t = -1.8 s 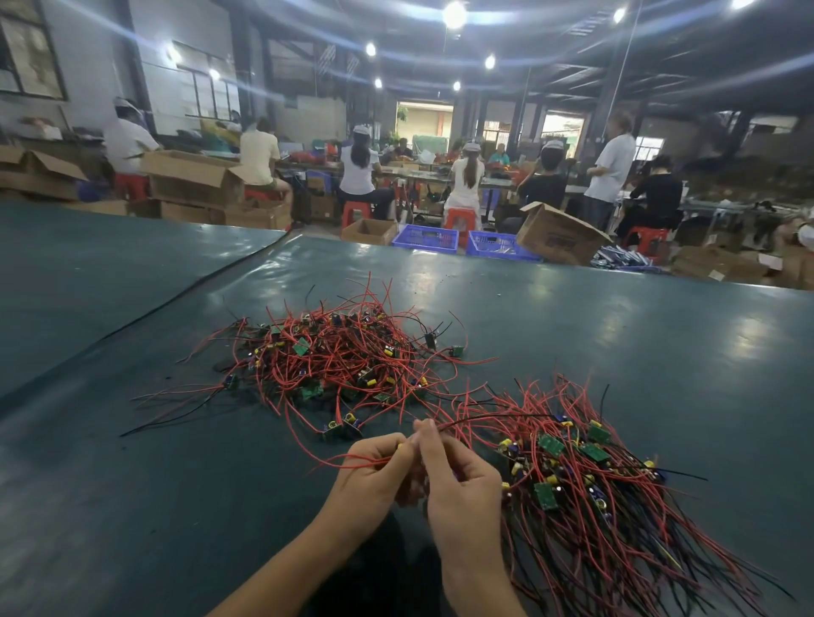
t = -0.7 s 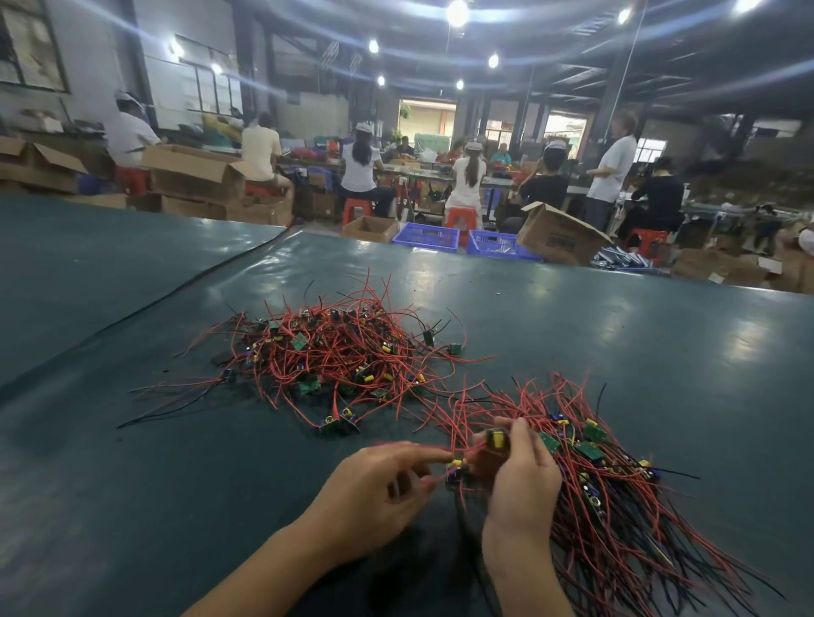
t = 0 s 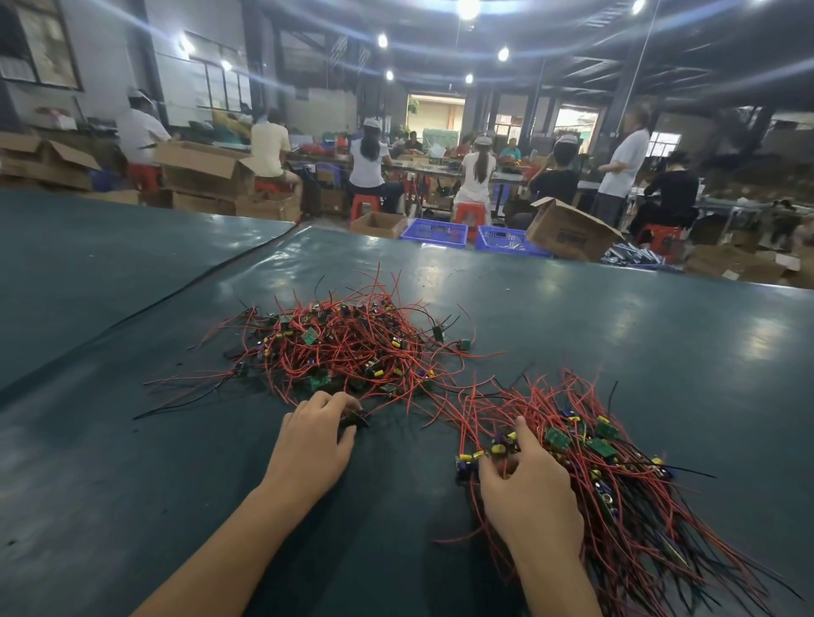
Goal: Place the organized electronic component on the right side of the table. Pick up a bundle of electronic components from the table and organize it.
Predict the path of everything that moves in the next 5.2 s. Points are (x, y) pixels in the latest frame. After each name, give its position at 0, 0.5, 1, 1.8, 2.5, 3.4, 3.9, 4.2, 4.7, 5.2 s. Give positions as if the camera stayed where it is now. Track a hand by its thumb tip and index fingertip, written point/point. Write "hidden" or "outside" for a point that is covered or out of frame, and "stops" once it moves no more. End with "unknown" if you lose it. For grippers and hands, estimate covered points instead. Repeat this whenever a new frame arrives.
small circuit board with red and black wires: (351, 417) (418, 430) (427, 440) (425, 422) (426, 440) (405, 425) (373, 396) (419, 444) (452, 432) (438, 438)
left hand: (354, 419)/(359, 398) (422, 435)/(429, 403) (421, 425)/(409, 455) (404, 409)/(422, 454) (432, 427)/(437, 470) (405, 404)/(396, 465) (374, 380)/(394, 416) (425, 427)/(417, 469) (454, 471)/(444, 461) (438, 427)/(442, 468)
right hand: (479, 449)/(519, 405) (437, 416)/(413, 447) (441, 418)/(422, 428) (458, 409)/(437, 406) (505, 408)/(485, 404) (496, 399)/(476, 406) (423, 430)/(427, 409) (442, 411)/(405, 427) (456, 410)/(450, 435) (440, 410)/(426, 442)

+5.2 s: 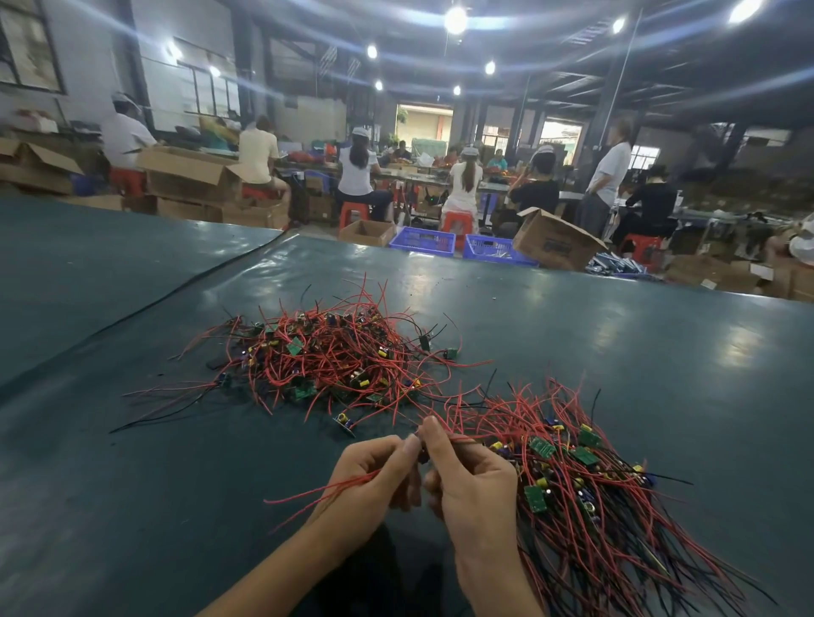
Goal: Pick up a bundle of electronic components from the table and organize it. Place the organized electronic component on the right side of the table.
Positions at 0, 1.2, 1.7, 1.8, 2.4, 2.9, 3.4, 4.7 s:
small circuit board with red and black wires: (421, 449) (485, 445) (544, 449) hidden hidden hidden hidden hidden
small circuit board with red and black wires: (343, 421) (343, 421) (343, 421) (343, 421) (348, 447) (399, 448) (413, 444) (401, 450)
left hand: (422, 437)/(426, 479) (431, 448)/(424, 509) (446, 545)/(442, 542) (421, 522)/(435, 517) (365, 438)/(363, 395) (411, 459)/(414, 429) (426, 441)/(422, 429) (414, 437)/(418, 480)
right hand: (424, 420)/(411, 453) (507, 421)/(487, 429) (525, 420)/(561, 414) (507, 418)/(544, 402) (442, 435)/(454, 410) (416, 433)/(407, 492) (421, 433)/(402, 448) (504, 414)/(483, 414)

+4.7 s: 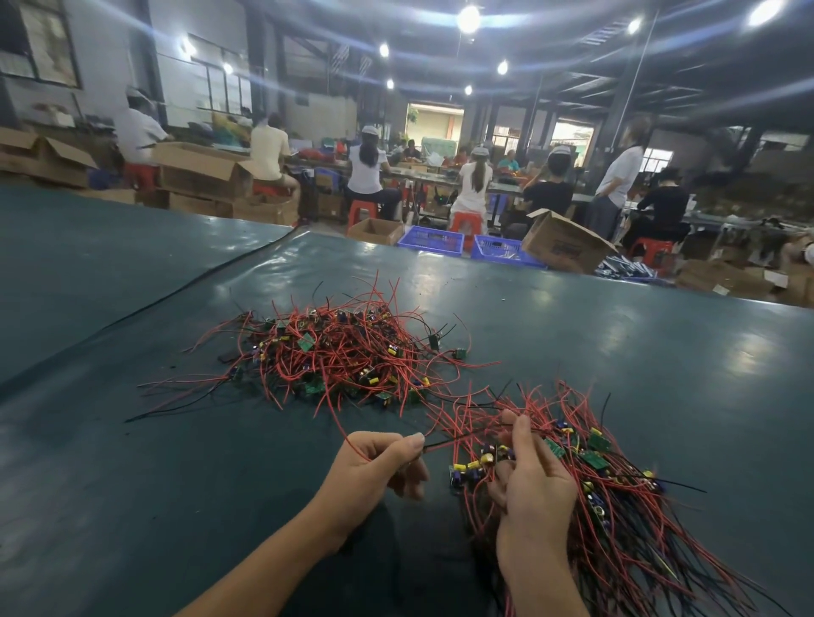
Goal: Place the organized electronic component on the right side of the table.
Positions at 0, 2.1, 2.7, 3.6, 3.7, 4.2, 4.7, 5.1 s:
small circuit board with red and black wires: (413, 448) (435, 444) (427, 439) (420, 446) (419, 444) (411, 415) (471, 311) (458, 345)
left hand: (425, 436)/(428, 479) (442, 429)/(451, 480) (428, 418)/(439, 463) (411, 412)/(408, 474) (412, 414)/(412, 472) (406, 412)/(420, 444) (424, 452)/(411, 473) (364, 421)/(359, 386)
right hand: (515, 415)/(493, 415) (453, 422)/(433, 446) (435, 422)/(417, 448) (398, 441)/(389, 483) (397, 442)/(393, 482) (414, 432)/(411, 427) (472, 310)/(465, 328) (440, 418)/(432, 409)

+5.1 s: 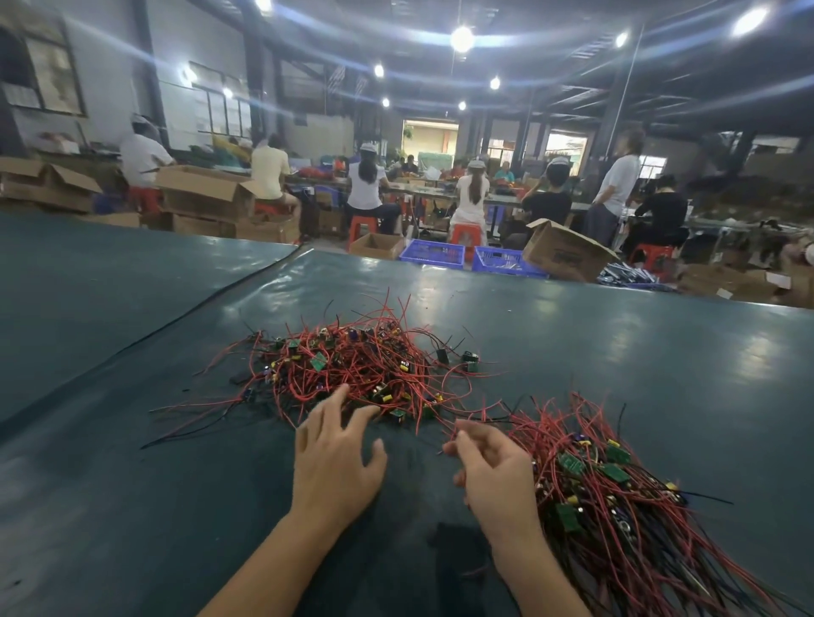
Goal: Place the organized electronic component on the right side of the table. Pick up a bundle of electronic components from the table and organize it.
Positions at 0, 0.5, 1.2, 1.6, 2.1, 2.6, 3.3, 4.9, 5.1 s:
small circuit board with red and black wires: (338, 409) (347, 412) (436, 469) (442, 476) (445, 464) (453, 464) (443, 467) (445, 466) (434, 466)
left hand: (381, 440)/(375, 405) (357, 412)/(347, 389) (444, 481)/(441, 439) (443, 450)/(433, 440) (409, 438)/(380, 414) (454, 465)/(452, 483) (463, 476)/(452, 470) (436, 486)/(451, 492) (461, 472)/(463, 496)
right hand: (460, 435)/(452, 427) (455, 469)/(446, 462) (443, 458)/(416, 461) (439, 460)/(424, 475) (452, 451)/(439, 449) (455, 448)/(441, 450) (447, 451)/(435, 466) (460, 445)/(448, 462) (457, 449)/(446, 471)

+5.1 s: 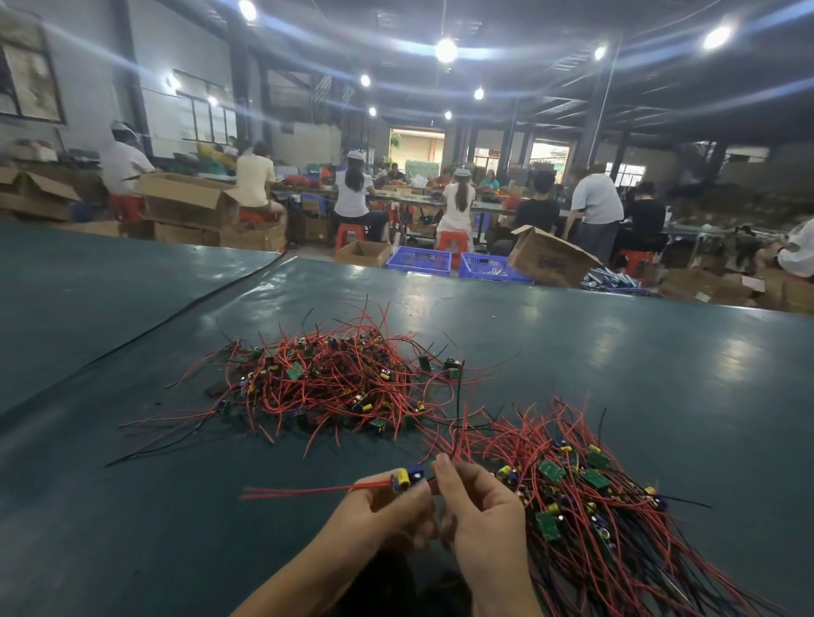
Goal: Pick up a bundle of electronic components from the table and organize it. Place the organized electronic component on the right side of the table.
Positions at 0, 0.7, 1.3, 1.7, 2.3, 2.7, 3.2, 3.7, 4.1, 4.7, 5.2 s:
small circuit board with red and black wires: (407, 478) (411, 477) (421, 485) (410, 487) (517, 445) (539, 473) (554, 488) stops
small circuit board with red and black wires: hidden hidden hidden hidden hidden hidden (365, 447) (411, 490) (402, 487) (423, 491) (415, 485)
small circuit board with red and black wires: hidden hidden hidden hidden hidden hidden hidden hidden (414, 580) (427, 595) (422, 592)
left hand: (437, 483)/(442, 506) (416, 456)/(423, 507) (426, 470)/(425, 521) (407, 456)/(432, 510) (366, 470)/(362, 441) (329, 447)/(322, 420) (369, 446)/(368, 462) (408, 464)/(406, 493) (424, 494)/(411, 472) (416, 486)/(416, 494) (403, 464)/(404, 456)
right hand: (434, 459)/(423, 482) (534, 440)/(520, 445) (498, 442)/(478, 443) (412, 466)/(399, 523) (532, 447)/(484, 467) (515, 452)/(524, 433) (454, 453)/(443, 461) (422, 486)/(413, 471) (463, 448)/(444, 458) (455, 454)/(449, 438) (426, 488)/(412, 478)

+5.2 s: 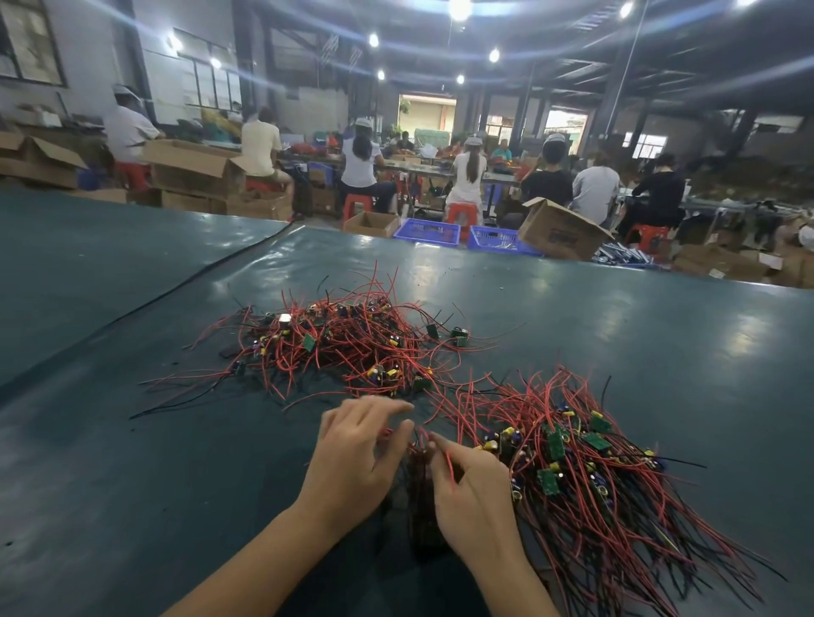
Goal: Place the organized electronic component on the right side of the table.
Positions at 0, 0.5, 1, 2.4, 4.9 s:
small circuit board with red and black wires: (421, 440) (448, 404) (500, 395) (427, 437) (385, 385)
left hand: (410, 420)/(411, 414) (438, 466)/(420, 467) (389, 419)/(395, 365) (402, 411)/(415, 425) (394, 378)/(405, 404)
right hand: (432, 443)/(419, 434) (456, 417)/(455, 384) (493, 409)/(506, 384) (452, 414)/(440, 432) (529, 395)/(466, 391)

